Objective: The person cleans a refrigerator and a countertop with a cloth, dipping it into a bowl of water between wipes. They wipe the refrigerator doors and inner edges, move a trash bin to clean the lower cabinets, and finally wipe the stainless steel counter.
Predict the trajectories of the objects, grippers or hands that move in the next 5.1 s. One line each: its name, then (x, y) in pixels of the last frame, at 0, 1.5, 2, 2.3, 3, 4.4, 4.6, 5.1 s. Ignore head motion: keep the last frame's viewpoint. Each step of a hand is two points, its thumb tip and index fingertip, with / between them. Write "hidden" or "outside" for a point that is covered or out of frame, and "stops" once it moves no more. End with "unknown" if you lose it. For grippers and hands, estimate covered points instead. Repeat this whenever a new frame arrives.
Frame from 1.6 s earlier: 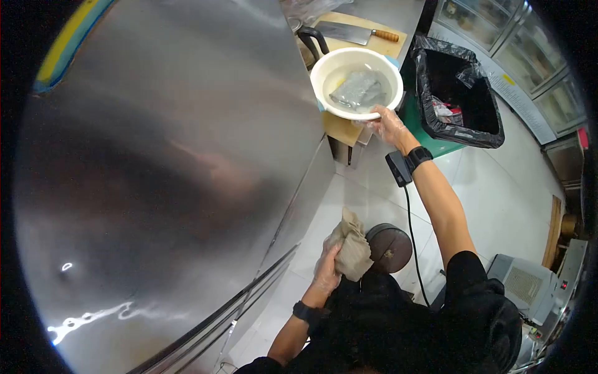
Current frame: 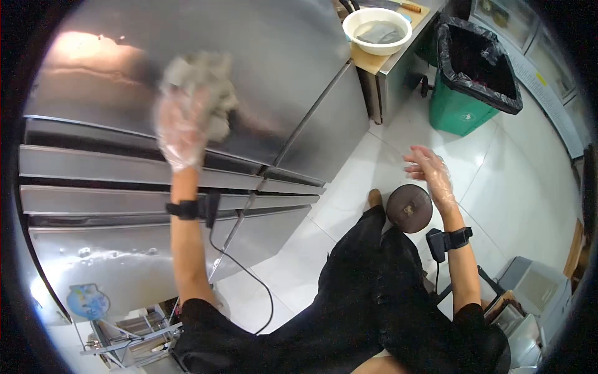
beige cleaning cloth: (204, 92) (242, 207) (221, 196) (166, 127) hidden (143, 114) (237, 132) (220, 199)
left hand: (198, 109)/(194, 84) (218, 205)/(207, 183) (210, 207)/(203, 184) (179, 200)/(147, 174) (196, 161)/(182, 148) (197, 215)/(189, 207) (206, 226)/(197, 219) (251, 226)/(258, 216)
right hand: (419, 151)/(413, 149) (248, 200)/(261, 176) (231, 228)/(238, 177) (171, 162)/(181, 93) unknown

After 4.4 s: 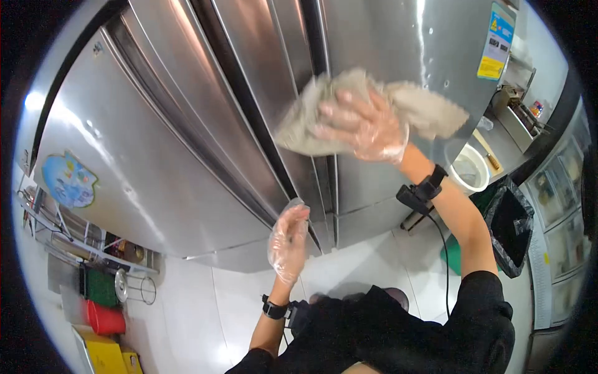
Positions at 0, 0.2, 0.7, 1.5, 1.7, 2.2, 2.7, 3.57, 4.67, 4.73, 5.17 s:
beige cleaning cloth: (360, 112) (364, 181) (322, 221) (275, 262) (259, 265) (252, 276) (252, 284) (280, 260) (343, 283) (344, 285) (367, 280)
stainless steel refrigerator door with warning label: (397, 70) (397, 70) (397, 70) (397, 70) (397, 70) (370, 128) (381, 124) (467, 195) (509, 219) (511, 219) (501, 238)
left hand: (304, 222)/(301, 210) (296, 235)/(292, 222) (314, 256)/(313, 249) (265, 260)/(271, 249) (247, 265)/(254, 254) (239, 277)/(245, 269) (240, 286)/(247, 278) (275, 265)/(284, 254) (346, 283)/(350, 277) (349, 284)/(353, 278) (377, 288)/(378, 277)
right hand: (347, 133)/(316, 126) (358, 190)/(341, 191) (337, 218)/(332, 196) (331, 213)/(324, 212) (334, 214)/(329, 222) (329, 208)/(321, 211) (319, 214)/(318, 212) (354, 279)/(354, 270) (400, 313)/(404, 306) stops

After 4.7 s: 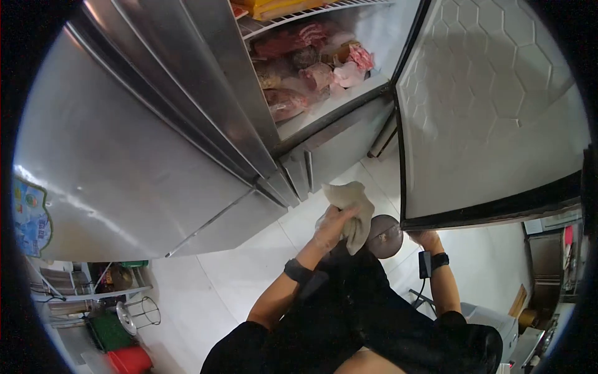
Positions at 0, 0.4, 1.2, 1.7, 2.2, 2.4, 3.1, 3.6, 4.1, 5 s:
beige cleaning cloth: (349, 211) (368, 201) (409, 184) (380, 187) (309, 188) (288, 206) (270, 213) (282, 164) (236, 10) (284, 184)
stainless steel refrigerator door with warning label: (491, 112) (487, 130) (497, 109) (487, 86) (388, 39) (384, 42) (364, 40) (335, 28) stops
left hand: (356, 206)/(355, 201) (382, 206)/(377, 195) (405, 203)/(401, 181) (384, 215)/(380, 182) (322, 218)/(307, 196) (301, 221)/(278, 205) (281, 218)/(262, 208) (285, 178)/(270, 162) (229, 189)/(217, 173) (284, 207)/(260, 191)
right hand: (406, 232)/(407, 224) (405, 228)/(406, 219) (414, 208)/(404, 198) (377, 198)/(364, 193) (328, 185)/(319, 185) (312, 189)/(316, 182) (301, 163)/(303, 162) (291, 170)/(289, 141) (266, 12)/outside (291, 174)/(282, 167)

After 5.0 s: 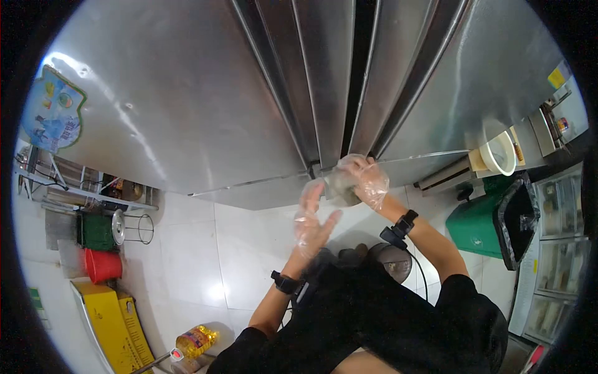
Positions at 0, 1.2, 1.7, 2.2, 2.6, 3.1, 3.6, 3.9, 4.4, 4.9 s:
beige cleaning cloth: (340, 185) (341, 155) (310, 133) (124, 171) (259, 106) (114, 155) (172, 186) (95, 158) (217, 90) (48, 85)
left hand: (334, 210)/(318, 184) (326, 165)/(348, 153) (285, 156)/(302, 138) (129, 167)/(100, 169) (271, 145)/(275, 116) (113, 146)/(94, 158) (159, 181)/(164, 176) (101, 152)/(86, 152) (222, 124)/(227, 95) unknown
right hand: (351, 179)/(346, 168) (425, 181)/(420, 179) (379, 177)/(376, 171) (326, 159)/(323, 151) (282, 149)/(279, 143) (339, 164)/(337, 158) (232, 174)/(225, 164) (232, 158)/(222, 146) (255, 139)/(246, 134) (340, 172)/(335, 167)

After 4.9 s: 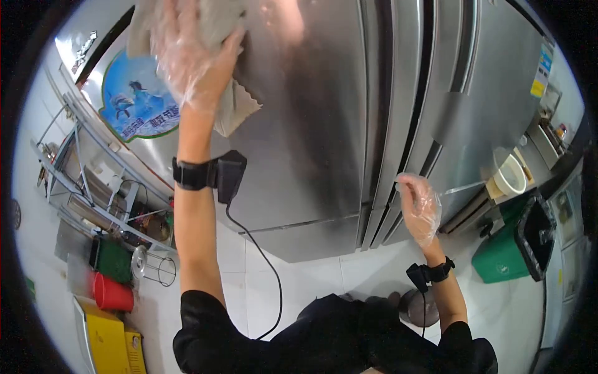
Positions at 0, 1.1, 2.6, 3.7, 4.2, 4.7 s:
beige cleaning cloth: (206, 47) (269, 200) (325, 239) (320, 238) (324, 238) (334, 261)
left hand: (236, 29)/outside (250, 210)/(274, 207) (314, 240)/(328, 233) (313, 243)/(325, 240) (319, 244)/(326, 240) (326, 257)/(327, 256)
right hand: (407, 186)/(405, 181) (383, 311)/(385, 306) (329, 323)/(331, 320) (353, 262)/(353, 255) (346, 244)/(346, 240) (336, 256)/(338, 248)

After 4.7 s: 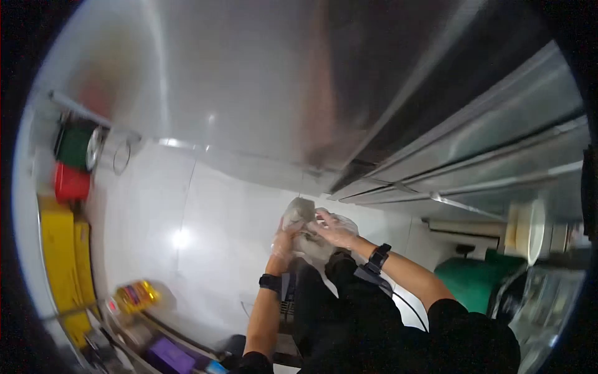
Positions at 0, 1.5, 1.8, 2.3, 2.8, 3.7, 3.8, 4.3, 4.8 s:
beige cleaning cloth: (305, 229) (321, 242) (329, 247) (326, 190) (283, 169) (254, 155) (270, 167) (234, 147) (217, 150)
left hand: (298, 222)/(299, 217) (308, 253)/(301, 239) (320, 238)/(315, 224) (299, 223)/(293, 215) (294, 209)/(290, 202) (284, 208)/(282, 204) (283, 208)/(281, 204) (281, 209)/(280, 204) (256, 225)/(255, 220)
right hand: (311, 224)/(317, 210) (328, 223)/(328, 199) (338, 262)/(334, 227) (331, 193)/(333, 176) (288, 169)/(273, 164) (258, 159)/(243, 160) (272, 173)/(262, 170) (235, 148)/(222, 147) (209, 155)/(201, 149)

